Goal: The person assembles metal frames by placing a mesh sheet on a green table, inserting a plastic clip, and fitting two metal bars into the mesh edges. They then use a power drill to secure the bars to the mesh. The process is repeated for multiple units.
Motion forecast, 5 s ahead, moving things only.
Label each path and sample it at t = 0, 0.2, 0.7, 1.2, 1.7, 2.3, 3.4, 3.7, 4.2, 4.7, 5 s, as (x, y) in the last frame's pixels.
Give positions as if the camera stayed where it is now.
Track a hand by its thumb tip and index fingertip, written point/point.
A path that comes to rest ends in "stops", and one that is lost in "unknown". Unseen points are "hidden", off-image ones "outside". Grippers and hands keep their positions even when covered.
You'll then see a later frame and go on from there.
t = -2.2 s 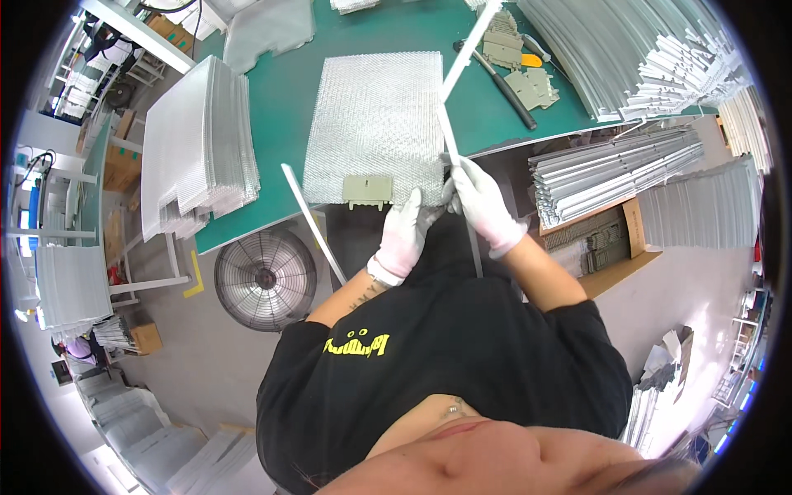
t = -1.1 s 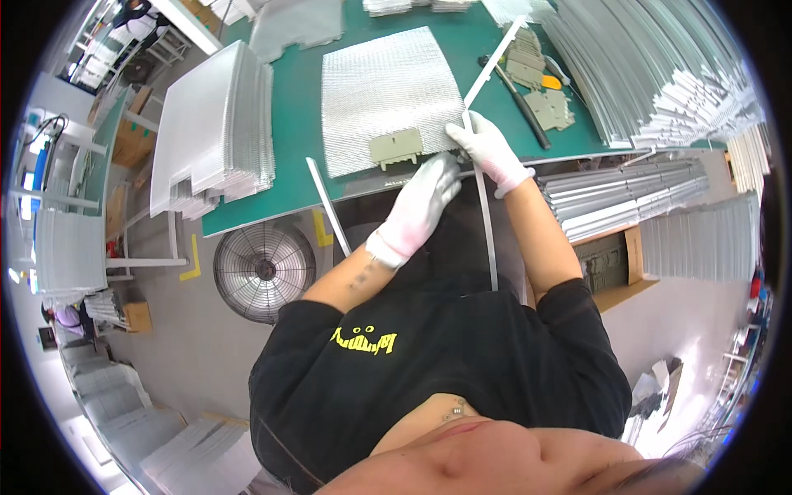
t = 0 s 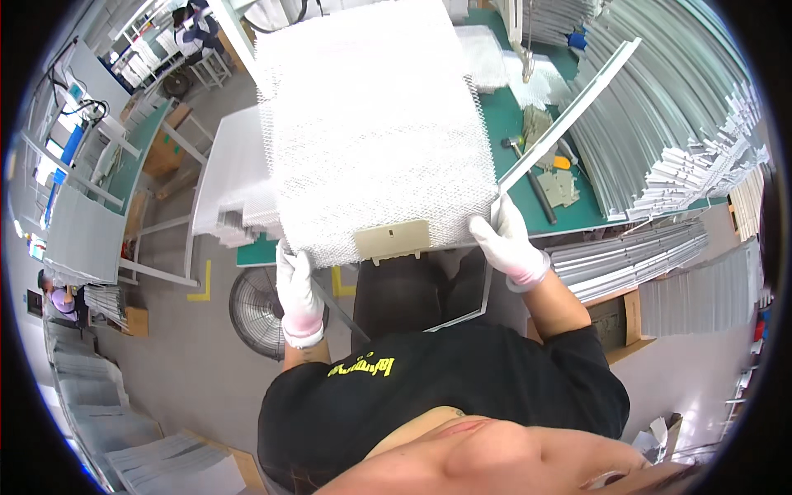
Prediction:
silver mesh sheet with plastic clip: (371, 130) (363, 92) (413, 32) (430, 32) (429, 33) (405, 93) (392, 95) (397, 98) (396, 87) (406, 102) (392, 117)
folding aluminum frame strip: (488, 272) (484, 250) (477, 190) (478, 190) (482, 187) (480, 189) (480, 179) (485, 177) (490, 175) (485, 182) (480, 188)
left hand: (300, 250)/(293, 226) (269, 201)/(252, 180) (334, 138)/(325, 123) (340, 151)/(333, 138) (330, 149)/(306, 121) (342, 173)/(329, 152) (323, 141)/(309, 122) (320, 148)/(307, 128) (318, 152)/(306, 132) (322, 151)/(308, 138) (337, 178)/(324, 162)
right hand: (473, 215)/(472, 176) (479, 165)/(475, 145) (495, 115)/(504, 120) (505, 129)/(507, 109) (513, 127)/(515, 108) (498, 149)/(500, 129) (505, 111)/(514, 93) (507, 123)/(511, 92) (502, 123)/(512, 78) (510, 131)/(516, 118) (508, 153)/(510, 129)

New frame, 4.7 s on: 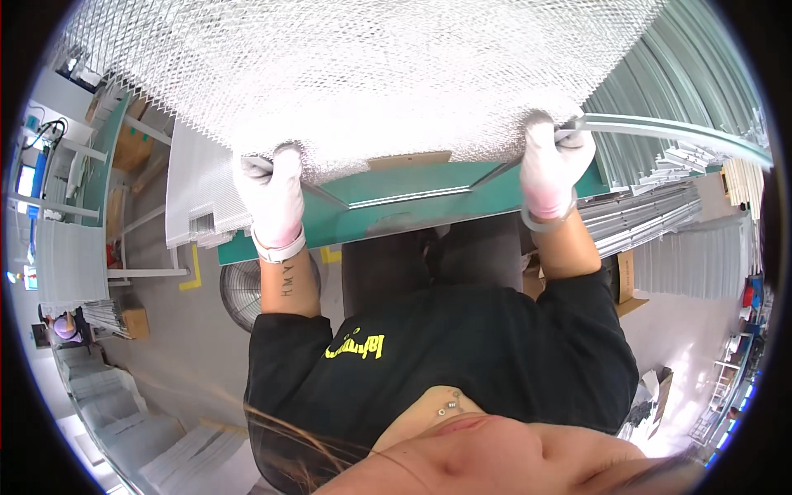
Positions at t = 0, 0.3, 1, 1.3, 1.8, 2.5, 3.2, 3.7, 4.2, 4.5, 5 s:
silver mesh sheet with plastic clip: (390, 74) (372, 92) (398, 129) (396, 128) (446, 238) (449, 242) (428, 281) (420, 244) (397, 119) (401, 118) (409, 144)
folding aluminum frame strip: (493, 174) (484, 176) (512, 130) (508, 126) (510, 174) (518, 175) (510, 228) (503, 188) (502, 108) (503, 109) (491, 143)
left hand: (288, 144)/(270, 132) (311, 172)/(293, 156) (348, 192)/(332, 167) (328, 187)/(309, 153) (348, 327)/(382, 302) (369, 256)/(386, 227) (363, 248)/(379, 235) (338, 239)/(350, 214) (302, 83)/(287, 83) (302, 88)/(287, 80) (291, 167)/(291, 161)
right hand: (521, 109)/(528, 92) (515, 131)/(517, 101) (469, 160)/(470, 142) (493, 143)/(491, 110) (579, 232)/(566, 214) (568, 230)/(561, 218) (542, 295)/(544, 284) (546, 231)/(545, 209) (449, 190)/(485, 144) (463, 188)/(475, 154) (528, 107)/(524, 99)

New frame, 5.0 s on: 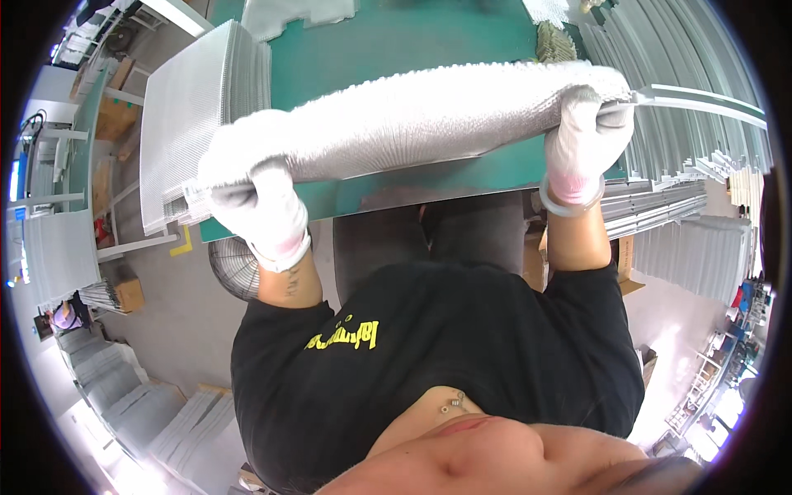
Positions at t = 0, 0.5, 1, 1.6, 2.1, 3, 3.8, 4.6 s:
silver mesh sheet with plastic clip: (421, 121) (424, 116) (426, 117) (426, 111) (405, 92) (394, 107) (405, 115) (411, 103)
folding aluminum frame strip: (532, 134) (549, 113) (553, 118) (555, 116) (541, 102) (545, 109) stops
yellow plastic scraper: (583, 97) (583, 97) (584, 88) (584, 81) (515, 172) hidden (560, 130) (560, 130)
left hand: (261, 152)/(262, 143) (254, 150)/(245, 137) (250, 164)/(239, 137) (251, 156)/(238, 131) (248, 117)/(222, 94) (272, 130)/(237, 102) (268, 145)/(247, 120) (275, 126)/(255, 108)
right hand: (575, 89)/(569, 76) (595, 116)/(591, 101) (570, 104)/(572, 80) (580, 89)/(583, 80) (541, 168)/(540, 161) (461, 172)/(456, 165) (567, 108)/(569, 60) (555, 57)/outside

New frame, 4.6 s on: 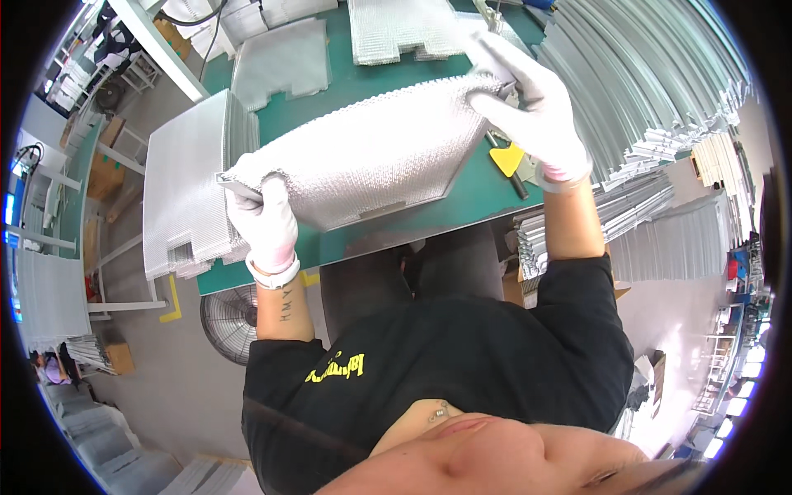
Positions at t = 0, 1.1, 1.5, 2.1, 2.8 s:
silver mesh sheet with plastic clip: (377, 151) (345, 169) (344, 169) (355, 180) (371, 162)
folding aluminum frame strip: (473, 142) (328, 108) (315, 105) (327, 124) (380, 108)
left hand: (276, 177)/(260, 162) (275, 131)/(226, 127) (258, 135)/(231, 121) (260, 149)/(238, 133) (238, 159)/(210, 144)
right hand: (477, 98)/(481, 42) (419, 117)/(355, 96) (401, 111)/(356, 91) (373, 127)/(320, 105) (505, 176)/(495, 154)

